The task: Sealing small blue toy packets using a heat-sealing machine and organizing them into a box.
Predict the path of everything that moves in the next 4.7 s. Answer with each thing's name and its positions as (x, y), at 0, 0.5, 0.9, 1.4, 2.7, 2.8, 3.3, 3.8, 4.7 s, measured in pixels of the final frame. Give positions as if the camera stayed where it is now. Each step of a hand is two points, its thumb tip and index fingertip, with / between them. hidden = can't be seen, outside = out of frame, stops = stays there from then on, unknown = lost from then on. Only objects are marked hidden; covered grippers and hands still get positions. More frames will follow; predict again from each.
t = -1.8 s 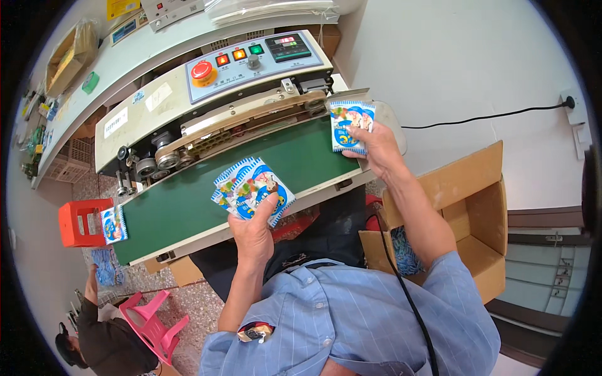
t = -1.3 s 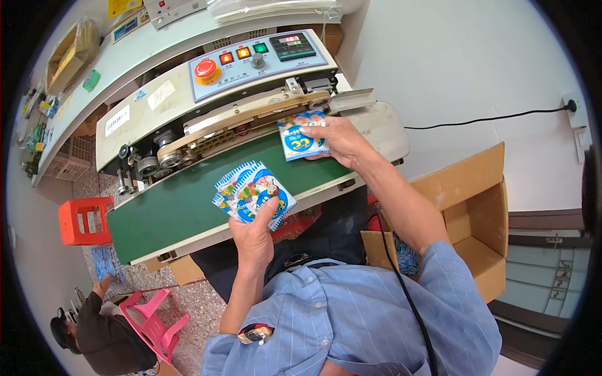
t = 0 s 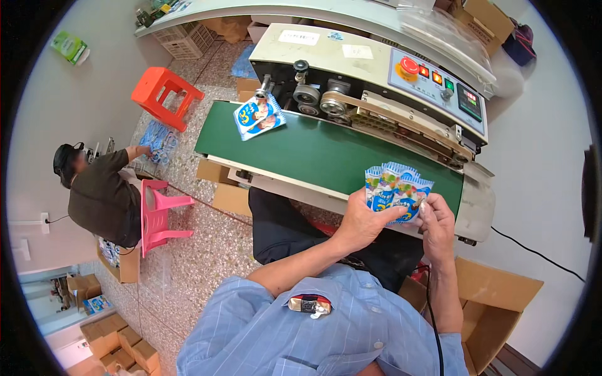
bunch of blue toy packets: (397, 193) (397, 194) (376, 185) (394, 188) (407, 182) (409, 184) (406, 183) (412, 186) (427, 194)
blue toy packet: hidden (416, 199) (472, 188) (453, 177) (292, 119) (292, 119) hidden hidden hidden
blue toy packet: hidden hidden hidden (410, 196) (424, 156) (424, 156) (424, 156) (424, 156) hidden
blue toy packet: hidden hidden hidden hidden (425, 190) (430, 191) (463, 185) (420, 158) (420, 158)
blue toy packet: hidden hidden hidden hidden hidden hidden (403, 184) (420, 193) (414, 163)
blue toy packet: hidden hidden hidden hidden hidden hidden hidden (400, 181) (429, 194)
left hand: (403, 208)/(402, 192) (405, 204)/(403, 194) (387, 199)/(386, 188) (396, 200)/(392, 183) (409, 193)/(406, 179) (413, 196)/(410, 181) (409, 188)/(413, 184) (423, 198)/(418, 184) (429, 210)/(431, 211)
right hand: (423, 201)/(419, 204) (420, 203)/(415, 192) (467, 189)/(463, 179) (452, 170)/(444, 169) (451, 181)/(437, 176) (430, 193)/(419, 181) (464, 180)/(457, 177) (447, 188)/(430, 183) (448, 192)/(431, 188)

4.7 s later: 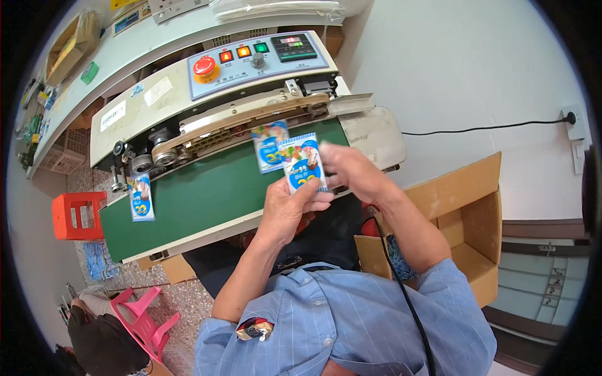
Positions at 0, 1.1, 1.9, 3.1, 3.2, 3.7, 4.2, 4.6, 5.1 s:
blue toy packet: (303, 164) (234, 161) (234, 161) hidden hidden hidden hidden hidden hidden
bunch of blue toy packets: hidden hidden hidden (349, 184) (323, 172) (272, 162) (275, 163) (262, 169) (270, 171)
blue toy packet: hidden hidden hidden hidden (343, 177) (313, 164) (323, 162) (313, 169) (324, 162)
left hand: (314, 179)/(319, 176) (332, 236)/(334, 231) (336, 237)/(336, 233) (358, 209)/(355, 183) (342, 196)/(331, 171) (299, 174)/(284, 158) (302, 176)/(286, 162) (291, 180)/(271, 164) (294, 182)/(281, 169)
right hand: (322, 148)/(307, 155) (470, 202)/(462, 203) (412, 218)/(418, 205) (409, 166)/(379, 143) (374, 183)/(359, 148) (321, 166)/(308, 160) (324, 165)/(314, 153) (325, 163)/(310, 162) (321, 169)/(314, 157)

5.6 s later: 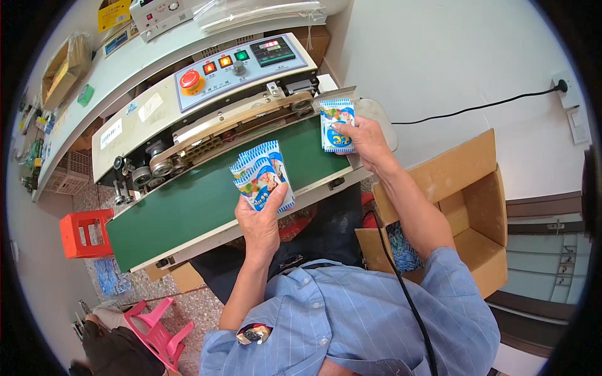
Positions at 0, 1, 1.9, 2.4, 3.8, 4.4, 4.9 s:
bunch of blue toy packets: (262, 179) (246, 197) (264, 187) (250, 193) (251, 185) (256, 182) (266, 172)
blue toy packet: (338, 125) (238, 154) (238, 154) (238, 154) hidden hidden hidden
blue toy packet: hidden hidden (282, 172) (290, 164) (236, 153) stops
blue toy packet: hidden hidden hidden hidden (280, 173) (322, 123) (243, 152)
blue toy packet: hidden hidden hidden hidden hidden (262, 186) (280, 168)
left hand: (281, 186)/(270, 175) (262, 203)/(249, 193) (277, 197)/(268, 187) (263, 195)/(257, 186) (273, 185)/(268, 178) (269, 190)/(269, 178) (284, 175)/(278, 165)
right hand: (335, 124)/(332, 123) (290, 149)/(283, 150) (277, 183)/(270, 172) (290, 164)/(278, 168) (285, 176)/(272, 168) (320, 114)/(316, 116) (301, 149)/(290, 144)

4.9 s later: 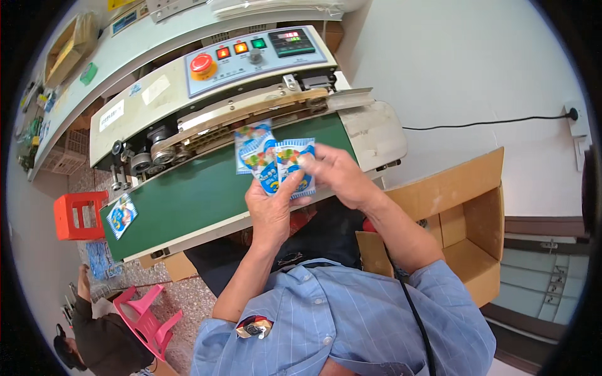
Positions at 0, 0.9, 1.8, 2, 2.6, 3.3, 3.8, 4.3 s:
blue toy packet: (296, 167) (161, 203) (161, 203) (161, 203) hidden hidden hidden hidden
blue toy packet: (262, 165) (285, 172) (303, 137) (271, 152) (271, 152) (271, 152) hidden hidden
bunch of blue toy packets: hidden hidden hidden hidden hidden hidden (458, 232) (349, 171)
left hand: (295, 173)/(288, 161) (297, 182)/(303, 179) (318, 207)/(321, 203) (316, 215)/(319, 209) (335, 221)/(335, 217) (335, 224)/(336, 220) (407, 257)/(407, 194) (359, 194)/(351, 170)
right hand: (314, 147)/(302, 141) (309, 129)/(299, 133) (304, 130)/(299, 131) (386, 149)/(372, 147) (422, 238)/(428, 225) (431, 232)/(431, 224) (472, 238)/(464, 227) (393, 163)/(374, 131)

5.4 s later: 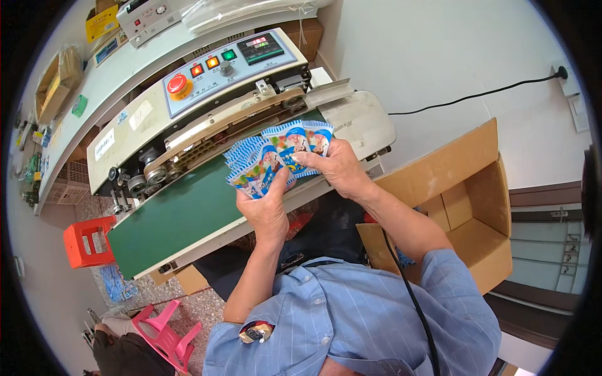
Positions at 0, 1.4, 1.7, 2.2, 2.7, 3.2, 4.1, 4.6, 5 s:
bunch of blue toy packets: (262, 165) (245, 185) (235, 195) (251, 185) (257, 179) (257, 169) (270, 164) (265, 165) (265, 166)
pair of blue toy packets: (301, 146) (309, 119) (274, 138) (196, 177) (196, 177) (196, 177) hidden hidden hidden
blue toy packet: hidden hidden hidden hidden (286, 152) (313, 118) (181, 187) stops
blue toy packet: hidden hidden hidden hidden hidden hidden (328, 123) (294, 127) (225, 159)
blue toy packet: hidden hidden hidden hidden hidden hidden (294, 158) (288, 160) (306, 144)
left hand: (283, 167)/(264, 158) (269, 191)/(250, 177) (254, 202)/(236, 188) (268, 194)/(254, 179) (276, 183)/(265, 169) (270, 173)/(258, 161) (283, 167)/(270, 154) (274, 170)/(263, 159) (281, 164)/(271, 157)
right hand: (297, 157)/(291, 148) (309, 122)/(306, 117) (281, 125)/(278, 124) (280, 166)/(266, 164) (294, 151)/(282, 153) (313, 111)/(305, 117) (338, 112)/(330, 117) (302, 112)/(303, 114) (300, 145)/(292, 144)

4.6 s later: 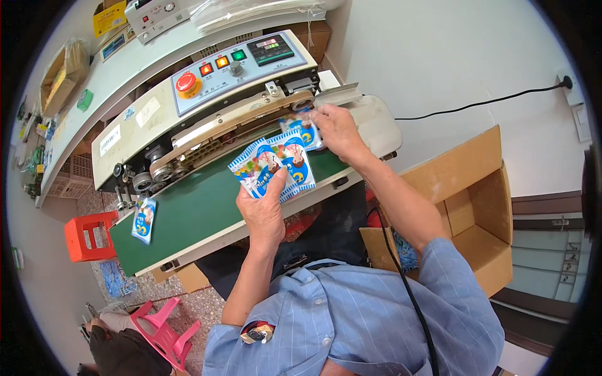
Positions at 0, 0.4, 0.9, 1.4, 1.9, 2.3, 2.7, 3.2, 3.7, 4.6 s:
bunch of blue toy packets: (273, 166) (272, 167) (274, 168) (281, 166) (277, 167) (290, 166) (289, 171) hidden hidden hidden
blue toy packet: (302, 130) (233, 159) (233, 159) (233, 159) hidden hidden hidden hidden hidden hidden
blue toy packet: (295, 162) (314, 147) (311, 127) (231, 162) (231, 162) (231, 162) (231, 162) hidden hidden hidden
blue toy packet: hidden hidden (286, 166) (327, 136) (307, 129) (240, 158) (240, 158) (240, 158) (240, 158) hidden
blue toy packet: hidden hidden hidden hidden (283, 163) (316, 141) (314, 126) (235, 160) stops
blue toy packet: hidden hidden hidden hidden hidden (289, 166) (288, 171) (330, 132) (296, 138) (187, 204)
left hand: (282, 171)/(271, 160) (289, 166)/(279, 158) (282, 173)/(277, 159) (294, 170)/(289, 158) (287, 172)/(281, 163) (303, 169)/(302, 159) (292, 169)/(300, 168) (323, 175)/(325, 172) (328, 197)/(330, 192) (341, 220)/(342, 215)
right hand: (310, 114)/(311, 116) (308, 148)/(300, 146) (304, 123)/(301, 126) (323, 133)/(313, 134) (302, 122)/(298, 128) (316, 138)/(306, 137) (308, 119)/(305, 125) (328, 127)/(321, 127) (304, 131)/(302, 133) (425, 245)/(428, 223)

